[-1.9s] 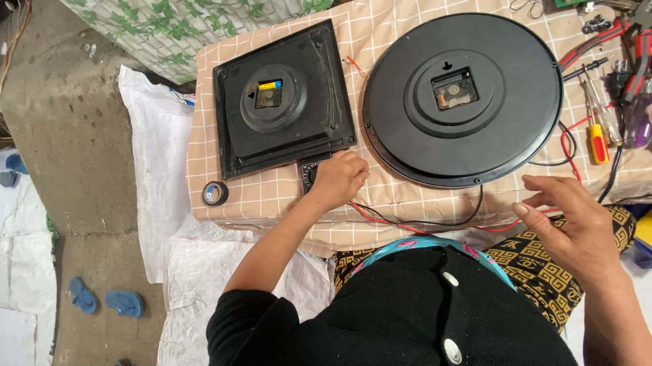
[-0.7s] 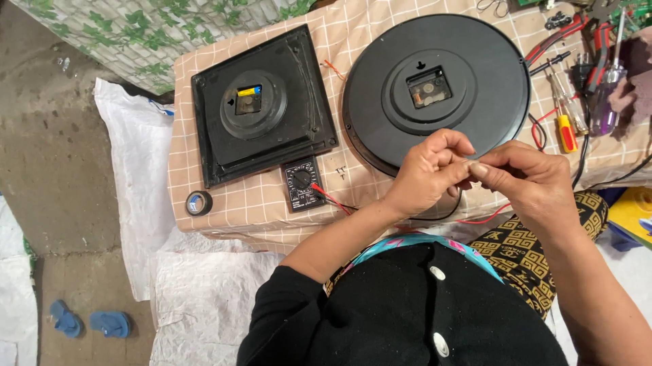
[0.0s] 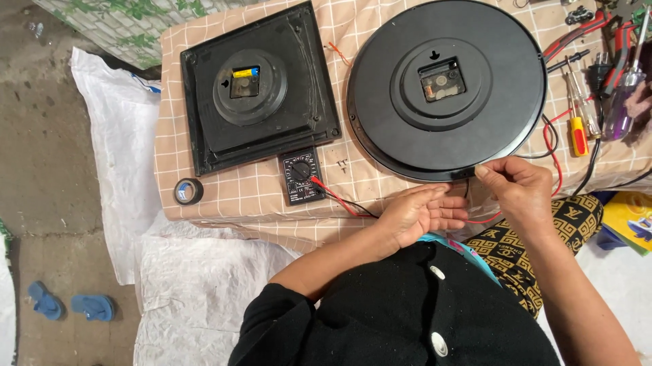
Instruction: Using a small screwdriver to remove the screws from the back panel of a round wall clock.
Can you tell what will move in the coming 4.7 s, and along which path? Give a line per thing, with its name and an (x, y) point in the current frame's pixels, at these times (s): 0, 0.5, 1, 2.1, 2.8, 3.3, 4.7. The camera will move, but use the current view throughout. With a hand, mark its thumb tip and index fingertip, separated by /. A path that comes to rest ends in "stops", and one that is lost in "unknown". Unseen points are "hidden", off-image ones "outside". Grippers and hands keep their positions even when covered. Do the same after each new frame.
small silver screw: (474, 169) (467, 168) (460, 170) (463, 173) hidden hidden hidden
left hand: (443, 192)/(451, 189) (433, 183)/(452, 185) (432, 182)/(453, 185) (421, 181)/(437, 181) (428, 179)/(429, 182) (439, 176)/(443, 176) (440, 175)/(441, 175)
right hand: (478, 167)/(481, 172) (470, 166)/(471, 170) (463, 167)/(473, 174) (471, 178)/(468, 174) (463, 179)/(464, 174) (472, 180)/(467, 178) (468, 186)/(469, 176)

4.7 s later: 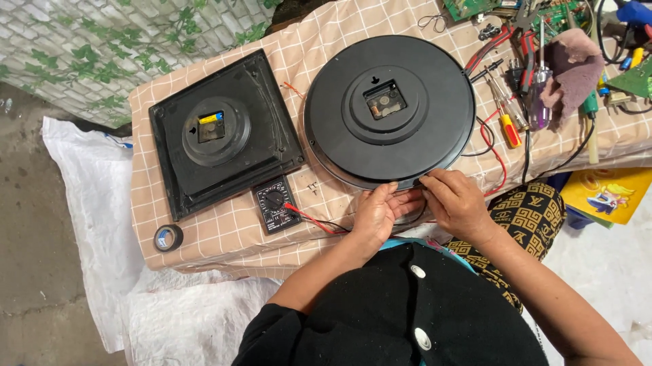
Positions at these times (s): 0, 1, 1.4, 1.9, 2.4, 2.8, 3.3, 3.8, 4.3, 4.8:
clear-handled small screwdriver: (510, 105) (510, 105) (510, 105) (506, 99) (524, 89) (526, 114) (438, 163) stops
left hand: (400, 183)/(401, 183) (395, 182)/(394, 191) (394, 182)/(390, 193) (395, 182)/(392, 193) (395, 183)/(395, 189) stops
right hand: (423, 187)/(422, 179) (501, 140)/(518, 133) (503, 128)/(521, 127) (514, 125)/(526, 119) (535, 104)/(550, 100) (539, 120)/(543, 100) (448, 159)/(449, 156) (447, 160)/(443, 153) stops

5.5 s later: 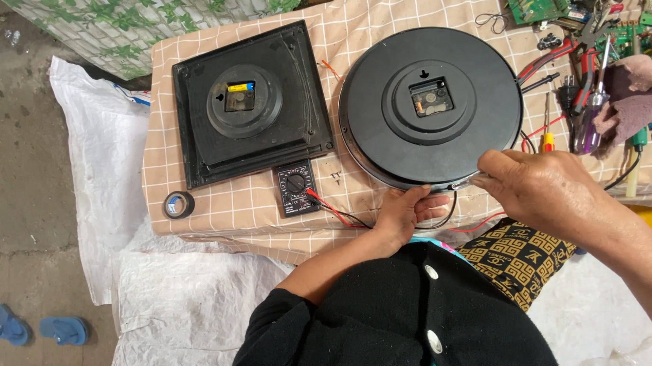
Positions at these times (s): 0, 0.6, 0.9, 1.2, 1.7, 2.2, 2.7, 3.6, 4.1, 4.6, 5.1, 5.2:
left hand: (428, 185)/(429, 190) (429, 186)/(431, 187) (429, 186)/(429, 190) (426, 185)/(433, 193) (424, 186)/(433, 192) (431, 195)/(433, 202) (431, 190)/(438, 187) (477, 190)/(478, 183) (445, 198)/(450, 185) (448, 192)/(449, 185) (458, 190)/(449, 187) (457, 188)/(449, 188)
right hand: (482, 182)/(500, 175) (463, 178)/(510, 172) (459, 180)/(511, 175) (468, 173)/(492, 172) (513, 188)/(485, 164) (497, 186)/(485, 171) (487, 183)/(489, 175) (478, 187)/(499, 182) (496, 179)/(501, 185) (477, 181)/(512, 182) (461, 183)/(511, 184) (462, 185)/(508, 182)

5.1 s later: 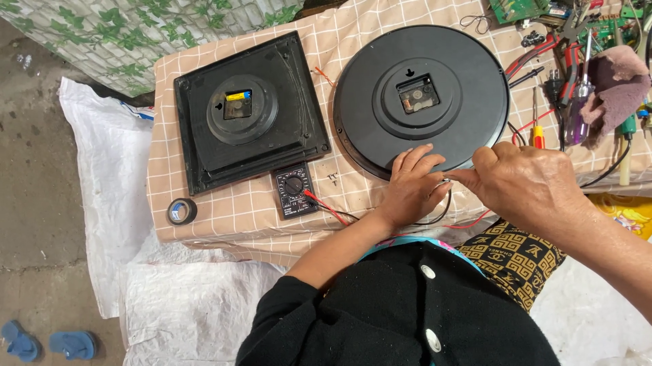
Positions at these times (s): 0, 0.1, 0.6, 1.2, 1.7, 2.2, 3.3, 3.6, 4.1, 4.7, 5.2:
clear-handled small screwdriver: (455, 177) (454, 177) (463, 174) (459, 175) (454, 176) (459, 175) (466, 169) (466, 170) (462, 171) (463, 170) (468, 170)
left hand: (448, 184)/(439, 181) (447, 182)/(440, 182) (443, 179)/(438, 181) (439, 184)/(440, 178) (442, 182)/(439, 176) (460, 182)/(459, 171) (466, 182)/(471, 169) (472, 183)/(469, 174) (471, 181)/(475, 175) (471, 180)/(472, 169) (470, 178)/(462, 176)
right hand: (449, 175)/(496, 173) (449, 177)/(494, 172) (489, 175)/(488, 181) (460, 178)/(499, 175) (448, 179)/(500, 178) (448, 185)/(486, 167) (450, 181)/(494, 162) (495, 166)/(490, 173) (454, 183)/(499, 172) (466, 166)/(492, 166) (480, 176)/(472, 161)

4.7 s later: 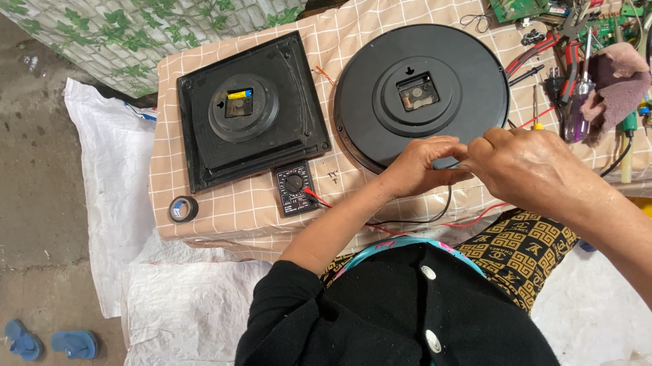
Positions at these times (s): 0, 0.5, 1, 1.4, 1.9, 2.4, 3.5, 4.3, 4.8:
left hand: (470, 174)/(471, 164) (469, 173)/(462, 171) (469, 176)/(466, 165) (468, 175)/(469, 166) (468, 175)/(467, 167) (469, 176)/(468, 173) (468, 176)/(466, 159) (466, 179)/(467, 167) (464, 177)/(462, 176)
right hand: (465, 161)/(491, 160) (480, 171)/(472, 156) (464, 155)/(492, 157) (478, 165)/(478, 160) (453, 152)/(490, 159) (497, 164)/(490, 167) (480, 155)/(494, 160) (469, 164)/(492, 166) (453, 177)/(498, 165)

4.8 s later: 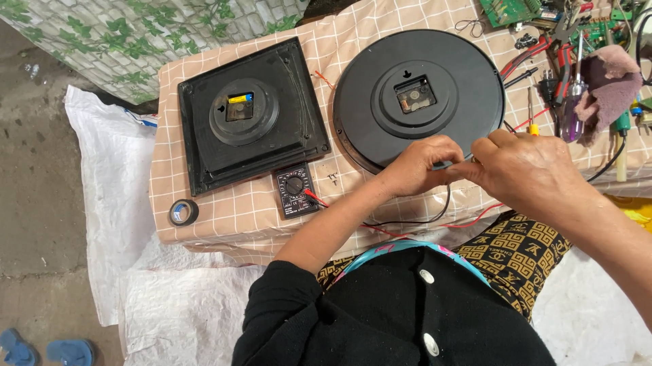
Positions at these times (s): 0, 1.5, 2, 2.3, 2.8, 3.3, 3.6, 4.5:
right hand: (451, 175)/(495, 162) (462, 161)/(491, 160) (486, 163)/(485, 163) (463, 165)/(492, 161) (491, 162)/(489, 166) (449, 164)/(495, 157) (484, 157)/(493, 166) (481, 156)/(495, 164)

